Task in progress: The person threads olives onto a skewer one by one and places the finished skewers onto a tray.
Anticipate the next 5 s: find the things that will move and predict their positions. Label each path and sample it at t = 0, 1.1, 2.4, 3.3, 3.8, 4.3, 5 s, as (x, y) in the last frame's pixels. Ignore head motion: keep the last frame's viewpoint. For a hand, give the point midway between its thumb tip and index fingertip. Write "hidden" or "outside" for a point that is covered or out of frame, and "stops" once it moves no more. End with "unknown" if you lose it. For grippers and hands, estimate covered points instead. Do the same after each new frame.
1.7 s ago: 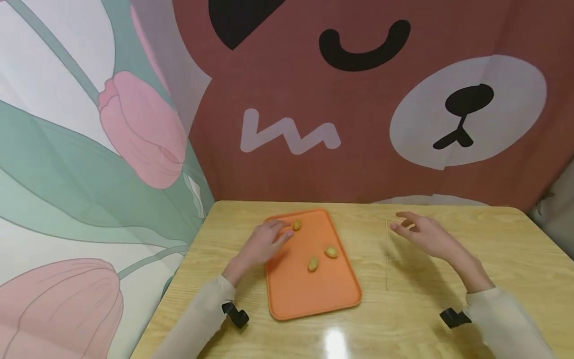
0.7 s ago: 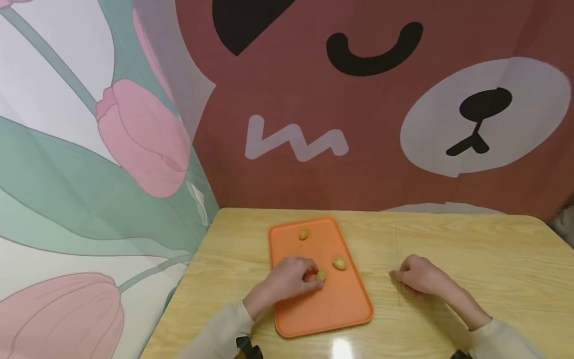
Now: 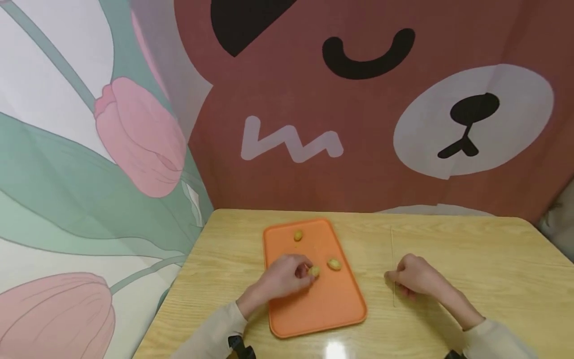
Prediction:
thin wooden skewer: (393, 266) (343, 237) (337, 240) (333, 247) (318, 255) (321, 241) (378, 199)
green olive: (314, 271) (288, 224) (281, 224) (283, 229) (298, 244) (333, 251) (392, 214)
left hand: (316, 273) (293, 224) (283, 221) (285, 227) (302, 247) (327, 251) (345, 264)
right hand: (397, 284) (387, 257) (383, 264) (377, 270) (356, 280) (356, 268) (413, 233)

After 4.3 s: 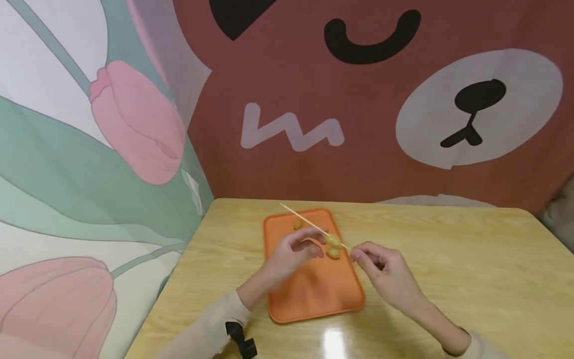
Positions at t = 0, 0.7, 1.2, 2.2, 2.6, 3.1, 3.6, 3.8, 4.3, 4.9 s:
thin wooden skewer: (321, 230) (378, 189) (376, 192) (375, 194) (371, 199) (357, 214) (348, 218) (347, 218) (348, 218) (339, 224)
green olive: (333, 240) (393, 204) (391, 206) (390, 207) (389, 213) (376, 225) (368, 231) (369, 231) (368, 230) (358, 239)
green olive: (333, 252) (333, 252) (335, 254) (322, 219) (305, 203) (295, 193) (294, 189) (294, 189) (296, 192) (302, 197)
left hand: (326, 241) (344, 254) (342, 258) (329, 221) (310, 203) (296, 189) (293, 190) (293, 190) (296, 191) (302, 197)
right hand: (355, 257) (414, 223) (413, 224) (415, 227) (413, 231) (403, 242) (396, 247) (395, 247) (394, 248) (378, 255)

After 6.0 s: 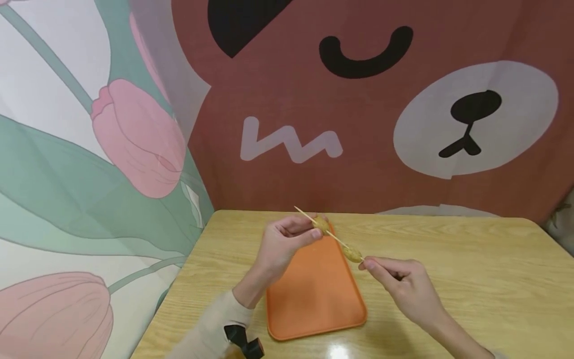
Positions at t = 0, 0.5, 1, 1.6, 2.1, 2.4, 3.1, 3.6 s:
thin wooden skewer: (332, 235) (331, 236) (332, 230) (372, 199) (371, 206) (370, 206) (356, 215) (343, 229)
green olive: (352, 254) (352, 253) (350, 248) (377, 216) (378, 225) (376, 226) (367, 234) (357, 247)
green olive: (321, 224) (331, 232) (330, 230) (367, 195) (369, 203) (367, 203) (353, 213) (339, 228)
green olive: (297, 237) (297, 237) (297, 237) (297, 237) (296, 236) (298, 237) (299, 214) (301, 206)
left hand: (322, 230) (331, 238) (324, 225) (299, 227) (302, 234) (303, 236) (300, 215) (301, 204)
right hand: (366, 267) (365, 266) (366, 260) (390, 237) (386, 243) (385, 243) (381, 250) (373, 260)

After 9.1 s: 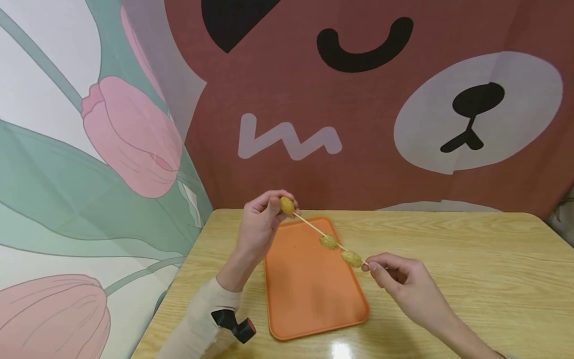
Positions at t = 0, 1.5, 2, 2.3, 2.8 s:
green olive: (287, 205) (293, 195) (292, 200) (302, 207) (311, 213)
left hand: (287, 199) (296, 192) (301, 201) (311, 209) (322, 217)

